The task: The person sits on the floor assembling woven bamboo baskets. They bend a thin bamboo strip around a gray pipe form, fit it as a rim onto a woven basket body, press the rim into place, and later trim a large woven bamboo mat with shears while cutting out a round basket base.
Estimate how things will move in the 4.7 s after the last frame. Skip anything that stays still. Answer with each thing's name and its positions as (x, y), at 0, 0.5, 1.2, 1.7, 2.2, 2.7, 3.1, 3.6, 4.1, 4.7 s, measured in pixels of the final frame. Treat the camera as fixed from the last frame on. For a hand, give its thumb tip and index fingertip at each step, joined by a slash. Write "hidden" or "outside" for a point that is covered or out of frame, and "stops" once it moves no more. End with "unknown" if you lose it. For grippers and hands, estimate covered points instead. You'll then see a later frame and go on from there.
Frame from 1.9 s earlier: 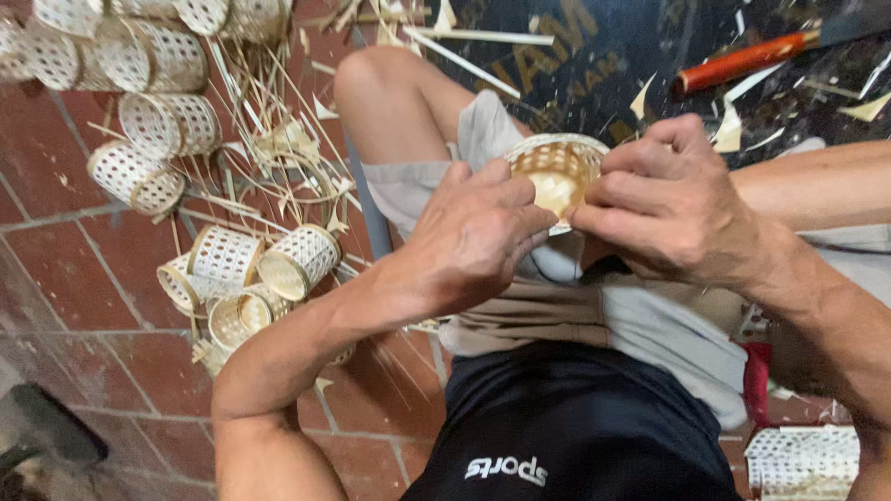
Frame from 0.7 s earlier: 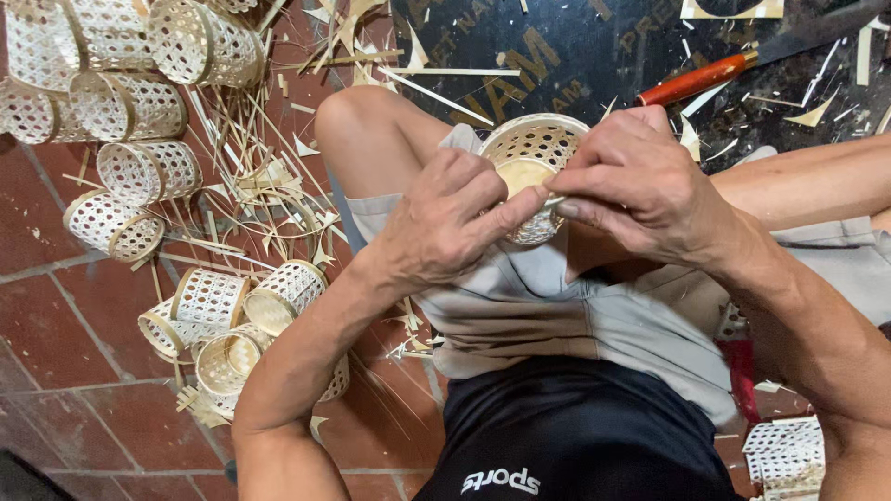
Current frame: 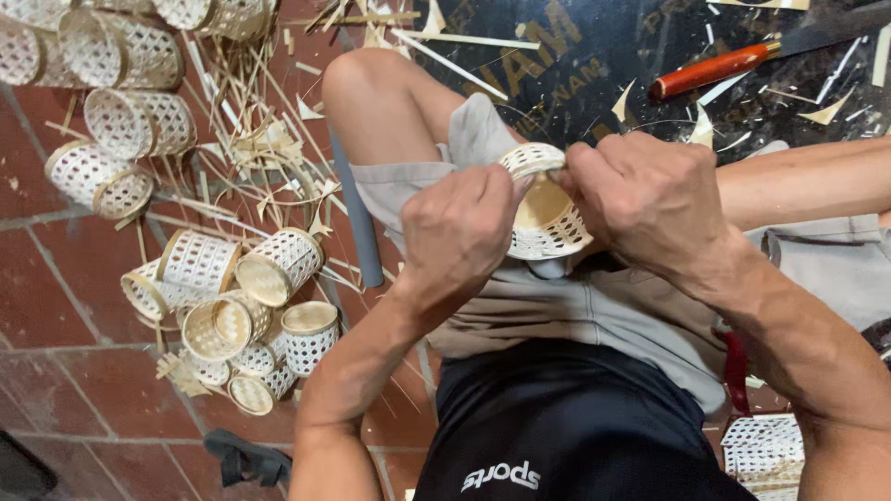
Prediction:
small woven bamboo basket: (546, 202) (553, 207) (531, 206) (557, 212) (557, 219) (557, 217) (557, 218) (553, 224) (549, 233) (533, 212)
left hand: (525, 187)/(495, 200) (536, 174)/(513, 184) (489, 216)/(478, 181) (554, 187)/(542, 161) (529, 198)/(533, 169) (538, 202)/(526, 187) (542, 199)/(532, 189) (524, 230)/(518, 208) (537, 261)/(553, 223) (490, 190)/(504, 153)
right hand: (566, 174)/(592, 180) (560, 164)/(594, 177) (575, 222)/(578, 196) (585, 197)/(579, 161) (573, 176)/(582, 173) (586, 196)/(601, 194) (581, 193)/(603, 192) (600, 237)/(595, 216) (592, 249)/(597, 234) (556, 165)/(559, 151)

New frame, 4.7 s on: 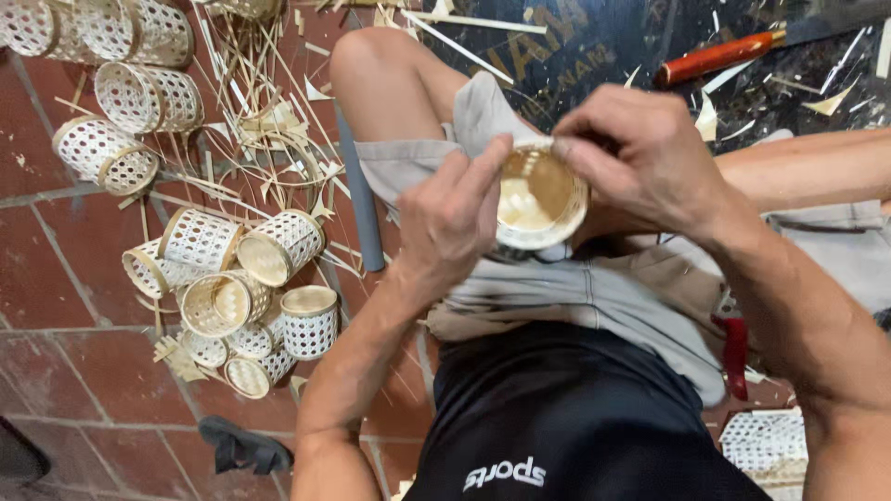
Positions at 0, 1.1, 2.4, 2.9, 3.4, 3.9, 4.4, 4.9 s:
small woven bamboo basket: (536, 195) (552, 234) (576, 192) (592, 191) (579, 148) (536, 199) (502, 148) (557, 82)
left hand: (494, 172)/(508, 133) (551, 289)/(535, 248) (543, 224)/(541, 122) (573, 280)/(578, 106) (591, 225)/(545, 63) (507, 224)/(556, 147) (488, 140)/(510, 83) (554, 38)/(552, 21)
right hand: (560, 148)/(563, 134) (606, 256)/(607, 233) (631, 157)/(625, 143) (651, 157)/(633, 139) (634, 182)/(650, 153) (576, 176)/(584, 160) (537, 110)/(550, 99) (573, 48)/(591, 46)

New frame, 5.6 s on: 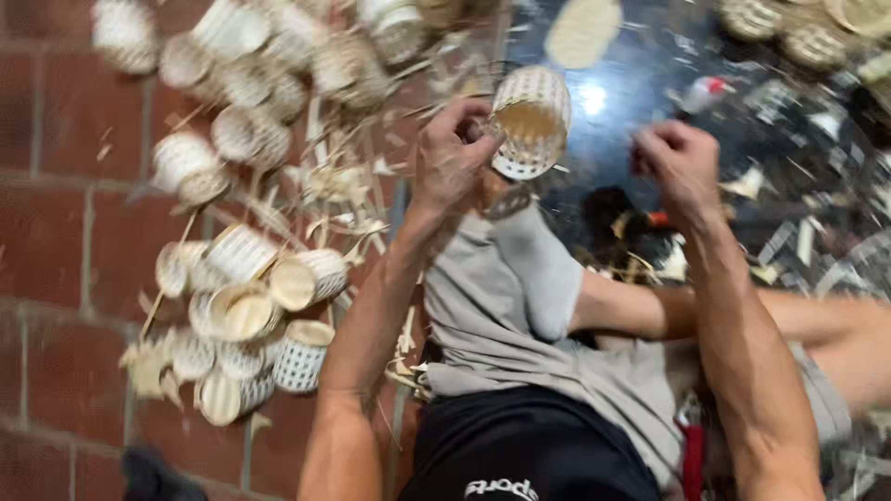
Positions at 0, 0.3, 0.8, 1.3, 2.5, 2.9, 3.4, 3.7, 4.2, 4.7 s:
small woven bamboo basket: (529, 122) (381, 154) (446, 213) (459, 218) (173, 335) (183, 306) (182, 315) stops
woven bamboo basket with a middle band: (393, 25) (393, 25) (393, 25) (393, 25) (393, 25) (393, 25) (393, 25) (393, 25) (380, 17) (450, 72)
left hand: (492, 140)/(483, 119) (374, 153)/(356, 141) (438, 225)/(421, 194) (472, 262)/(454, 242) (204, 340)/(184, 341) (184, 330)/(180, 324) (167, 277)/(146, 267) (321, 121)/(318, 112) (347, 2)/(354, 5) (398, 66)/(400, 54)
right hand: (637, 140)/(636, 157) (610, 161)/(610, 165) (494, 234)/(489, 219) (499, 243)/(494, 235) (627, 184)/(627, 172) (607, 219)/(607, 206) (642, 232)/(660, 223) (679, 228)/(691, 217) (666, 246)/(673, 233) (652, 233)/(654, 222)

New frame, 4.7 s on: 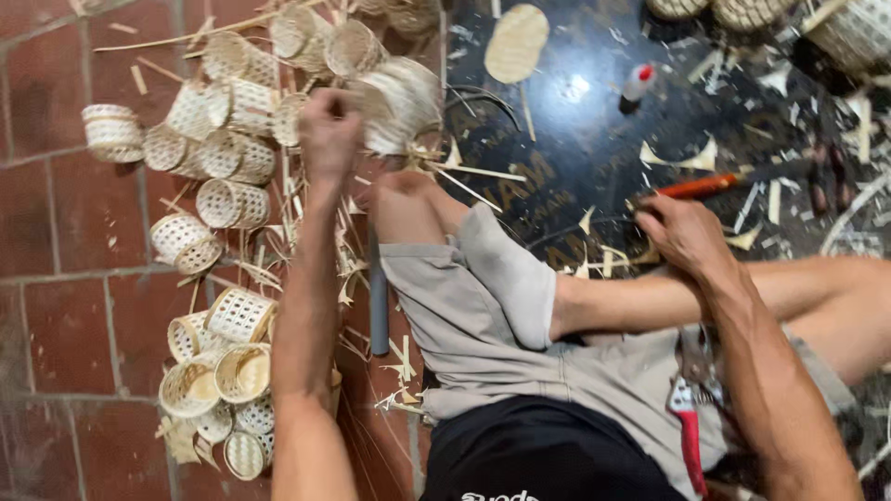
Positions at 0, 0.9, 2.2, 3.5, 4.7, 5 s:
woven bamboo basket with a middle band: (397, 106) (339, 79) (316, 63) stops
red-handled pruning shears: (692, 397) (692, 397) (692, 397) (692, 397) outside outside
left hand: (354, 107)/(355, 96) (307, 92)/(306, 78) (477, 209)/(472, 203) (459, 233)/(449, 228) (536, 241)/(528, 242) (525, 243)/(515, 245)
right hand: (637, 214)/(638, 202) (598, 222)/(608, 220) outside outside (870, 333)/outside (878, 163)/outside

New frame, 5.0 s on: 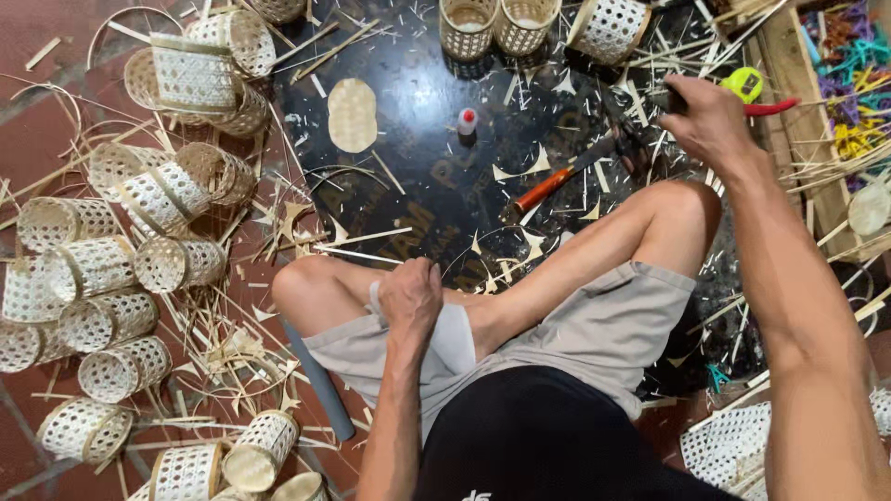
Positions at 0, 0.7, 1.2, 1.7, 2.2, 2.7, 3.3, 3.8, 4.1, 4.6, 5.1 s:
red-handled pruning shears: (731, 109) (654, 145) stops
small glue bottle with red cap: (468, 121) (468, 121) (490, 75) stops
left hand: (437, 267)/(428, 272) (445, 265)/(436, 261) (462, 254)/(453, 255) (449, 228)/(446, 225) (381, 195)/(381, 196) (362, 192)/(312, 153) (357, 239)/(350, 235) (358, 265)/(357, 260) (341, 369)/(338, 359) (390, 211)/(378, 209) (371, 233)/(363, 223)
right hand: (656, 113)/(662, 73) (516, 135)/(526, 104) (481, 71)/(491, 51) (530, 133)/(525, 123) (523, 187)/(542, 170) (521, 205)/(531, 204) (468, 222)/(468, 211) (487, 221)/(490, 207) (474, 229)/(477, 220) (658, 336)/(667, 326) (695, 470)/(720, 496)

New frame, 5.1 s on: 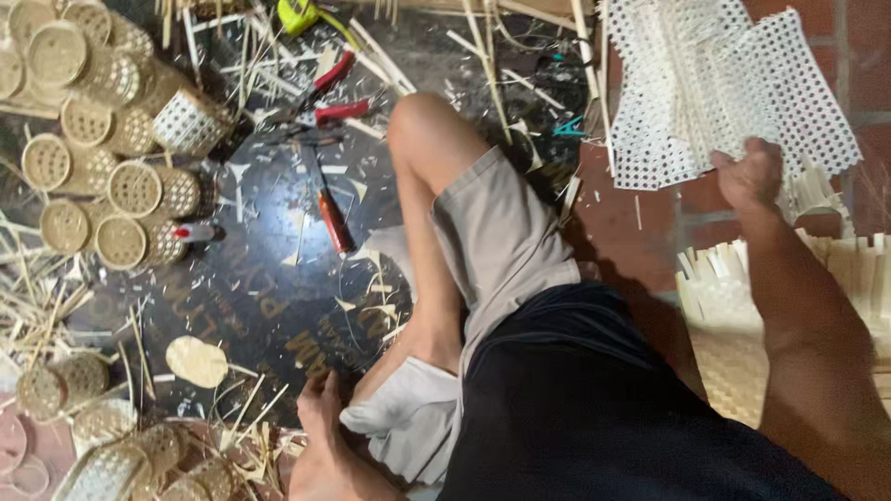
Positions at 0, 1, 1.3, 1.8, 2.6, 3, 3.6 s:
white open-weave bamboo sheet: (796, 90) (783, 103) (789, 76) (789, 101) (648, 149) stops
tightly woven bamboo mat: (738, 320) (738, 320) (738, 320) (738, 320) (738, 320) (738, 320) (769, 381)
left hand: (334, 358)/(327, 358) (324, 399)/(299, 408) (338, 401)/(311, 407) (355, 397)/(326, 399) (383, 370)/(351, 370) (374, 385)/(344, 377) (369, 377)/(339, 366)
right hand: (701, 143)/(743, 128) (757, 112)/(761, 111) (802, 71)/(805, 73) (704, 97)/(736, 76) (576, 80)/(574, 64) (858, 192)/outside (839, 351)/outside

